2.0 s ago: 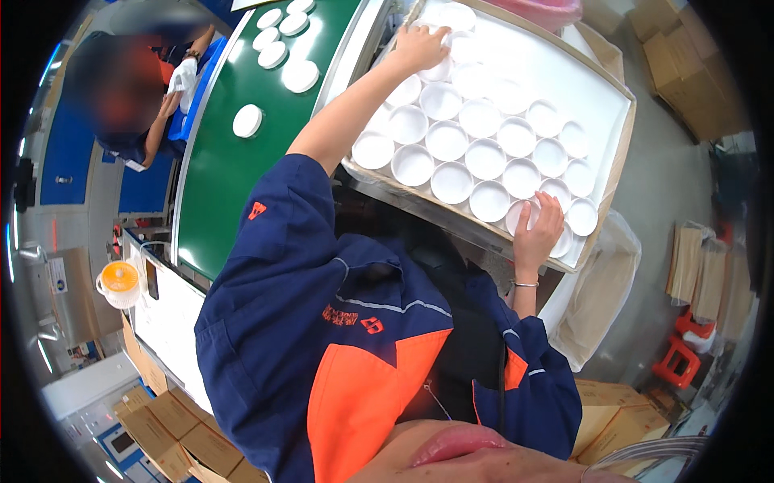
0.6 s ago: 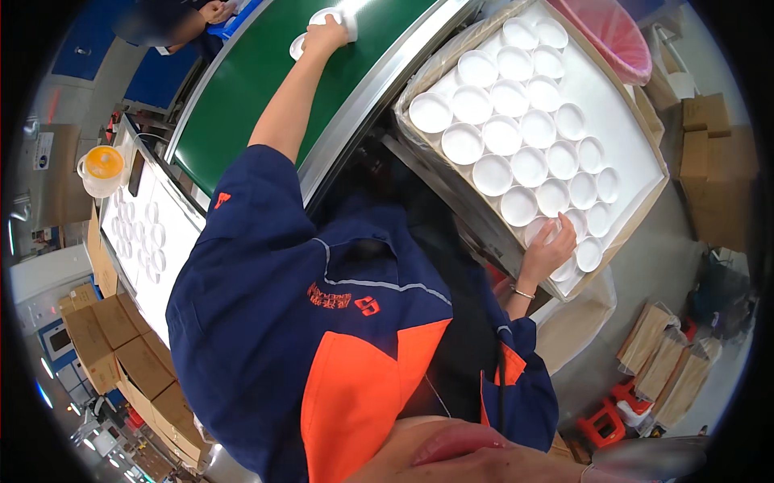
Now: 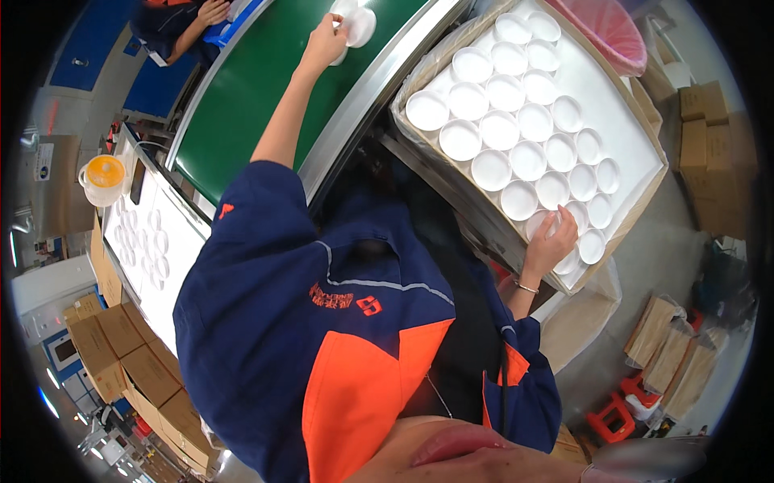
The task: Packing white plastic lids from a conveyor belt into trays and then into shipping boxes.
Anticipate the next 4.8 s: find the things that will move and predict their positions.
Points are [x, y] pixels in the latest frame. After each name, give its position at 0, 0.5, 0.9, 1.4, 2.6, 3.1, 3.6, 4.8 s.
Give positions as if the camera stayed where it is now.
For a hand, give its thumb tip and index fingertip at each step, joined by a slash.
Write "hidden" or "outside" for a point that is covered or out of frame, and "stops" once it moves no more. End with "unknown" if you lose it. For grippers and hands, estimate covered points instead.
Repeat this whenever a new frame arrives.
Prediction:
first bunch of three white plastic lids: [351, 27] [454, 48] [601, 71] [570, 75] [572, 79] [569, 64] stops
left hand: [344, 28]/[339, 20] [401, 29]/[452, 31] [603, 73]/[611, 64] [557, 73]/[574, 73] [535, 116]/[541, 105] [203, 185]/[184, 182] [200, 194]/[186, 193] [203, 197]/[191, 192]
right hand: [553, 214]/[562, 208] [553, 214]/[562, 208] [549, 216]/[557, 209] [548, 217]/[556, 212] [559, 217]/[563, 214] [575, 98]/[595, 86] [573, 69]/[582, 63] [548, 50]/[561, 42]

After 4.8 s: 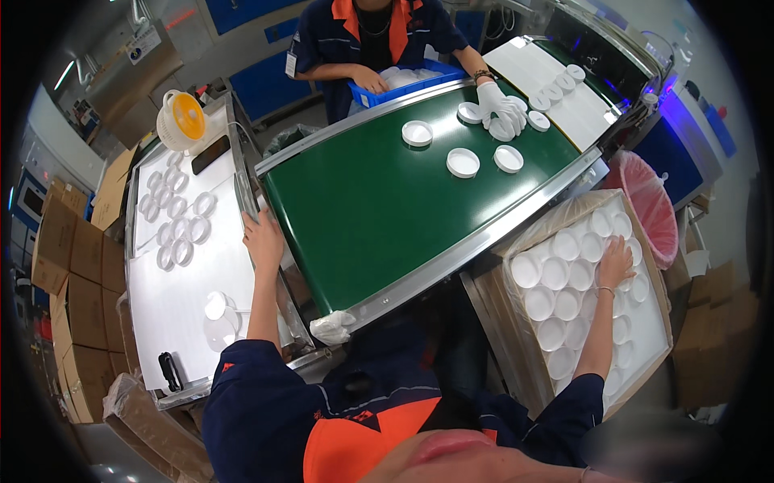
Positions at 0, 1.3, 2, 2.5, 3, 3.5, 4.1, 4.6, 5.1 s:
second bunch of three white plastic lids: [463, 153] [461, 159] [419, 149] [469, 163] [486, 184] [481, 187] [597, 251] [649, 324] [637, 317]
right hand: [612, 242]/[623, 236] [468, 160]/[454, 141] [419, 152]/[415, 144] [479, 185]/[475, 152] [515, 199]/[494, 171] [508, 205]/[485, 179] [594, 267]/[602, 250] [651, 328]/[655, 323] [642, 322]/[647, 312]

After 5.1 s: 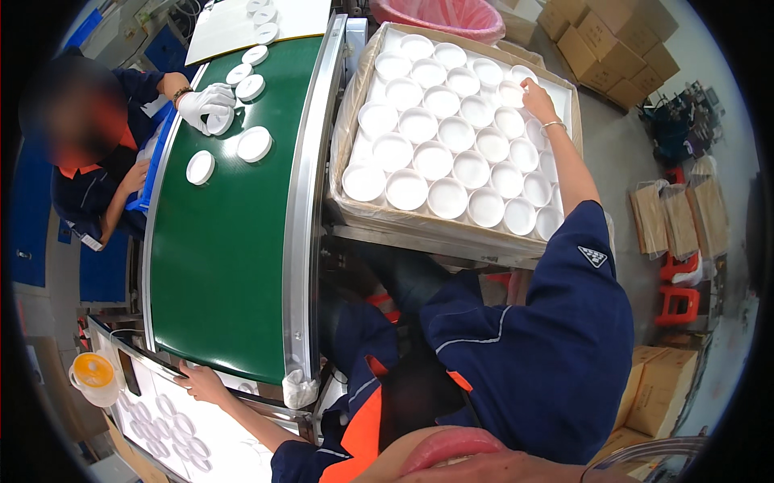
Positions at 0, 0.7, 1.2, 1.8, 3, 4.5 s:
second bunch of three white plastic lids: [518, 97] [491, 82] hidden hidden hidden hidden
third bunch of three white plastic lids: [254, 144] [254, 144] [254, 144] [253, 153] [231, 168] [341, 163]
right hand: [527, 96]/[522, 85] [497, 94]/[499, 70] [271, 160]/[253, 138] [247, 138]/[247, 135] [231, 178]/[227, 172] [374, 158]/[329, 146]

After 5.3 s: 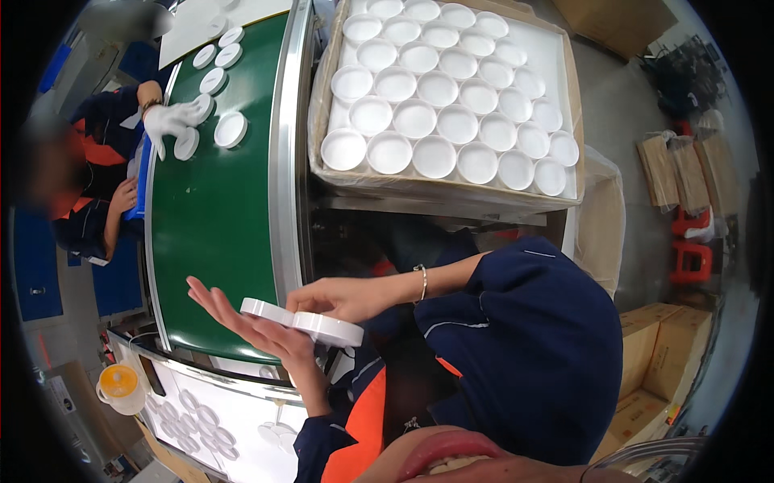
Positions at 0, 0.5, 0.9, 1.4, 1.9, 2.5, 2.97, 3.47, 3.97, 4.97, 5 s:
third bunch of three white plastic lids: [302, 324] [554, 45] [548, 48] [550, 57] [546, 52] [540, 48] [537, 53] [507, 40] [510, 38] [503, 32] [503, 32]
left hand: [246, 323]/[203, 286] [188, 356]/[177, 358] [196, 356]/[186, 359] [196, 355]/[187, 358] [199, 354]/[191, 357] [200, 352]/[192, 354] stops
right hand: [308, 334]/[296, 329] [559, 51]/[553, 41] [552, 51]/[544, 44] [552, 68]/[549, 60] [535, 53]/[532, 39] [545, 52]/[548, 33] [531, 52]/[525, 43] [509, 39]/[501, 26] [499, 32]/[506, 27] [494, 28]/[502, 20] [496, 28]/[502, 19]

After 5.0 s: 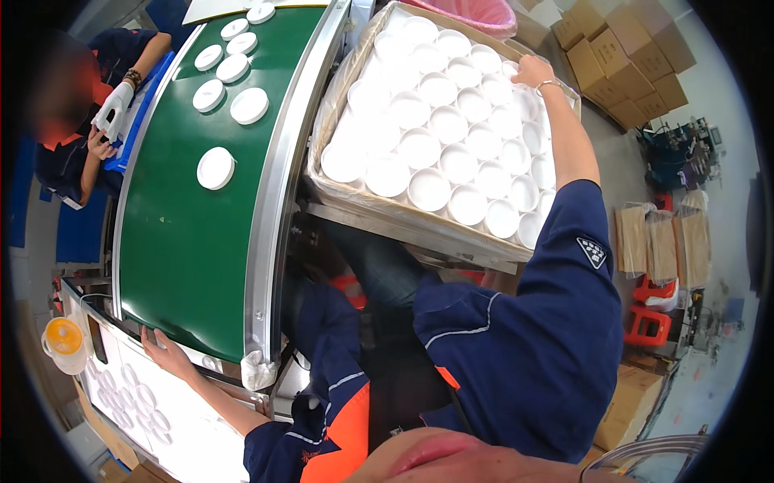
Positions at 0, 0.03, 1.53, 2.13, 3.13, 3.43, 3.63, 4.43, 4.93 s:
single white plastic lid: [215, 168] [215, 168] [215, 168] [217, 188] [278, 184] [495, 67] [568, 101] hidden hidden
left hand: [153, 331]/[143, 329] [153, 331]/[143, 329] [157, 332]/[147, 329] [160, 320]/[149, 316] [159, 322]/[147, 318] [157, 333]/[147, 331] [155, 328]/[146, 324] [153, 325]/[144, 321] [160, 284]/[146, 274]
right hand: [513, 79]/[522, 73] [514, 79]/[522, 72] [501, 73]/[507, 66] [236, 194]/[228, 182] [339, 189]/[294, 175] [488, 76]/[495, 72] [560, 99]/[563, 97] [563, 173]/[581, 161] [518, 268]/[535, 257]

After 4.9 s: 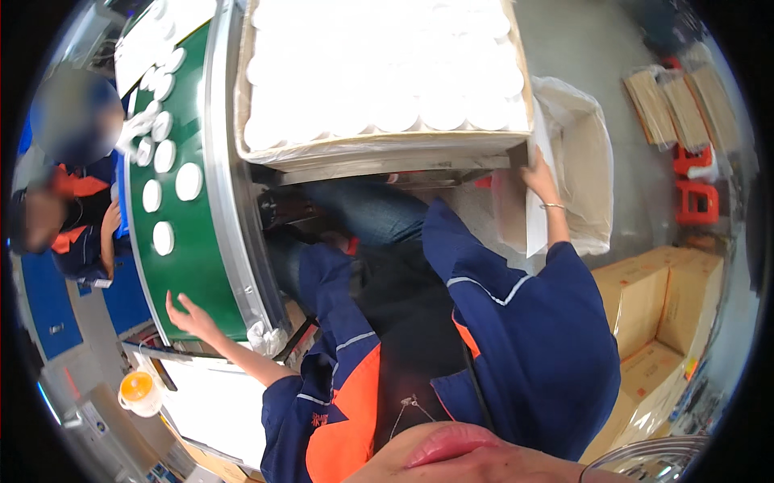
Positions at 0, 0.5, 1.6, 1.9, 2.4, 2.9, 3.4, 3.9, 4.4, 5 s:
white liner sheet: [538, 181] [454, 95] [366, 47] [379, 50] [379, 47] [379, 47] [379, 47] [379, 47] [411, 42] [405, 56]
plastic-lined cardboard tray of lids: [385, 70] [385, 70] [385, 70] [385, 70] [385, 70] [385, 70] [376, 69] [375, 67] [411, 70] [400, 94]
left hand: [179, 295]/[168, 292] [420, 253]/[367, 146] [260, 117]/[251, 96] [301, 120]/[278, 103] [268, 146]/[264, 150] [269, 141]/[279, 141] [269, 139]/[281, 141] [280, 144]/[293, 144] [286, 143]/[294, 143] [268, 149]/[276, 140]
right hand: [521, 163]/[537, 146] [437, 56]/[430, 34] [454, 29]/[456, 6] [452, 102]/[454, 72] [503, 118]/[517, 95] [549, 127]/[553, 117] [526, 120]/[526, 108] [534, 95]/[529, 79] [551, 135]/[543, 126] [531, 113]/[525, 104]

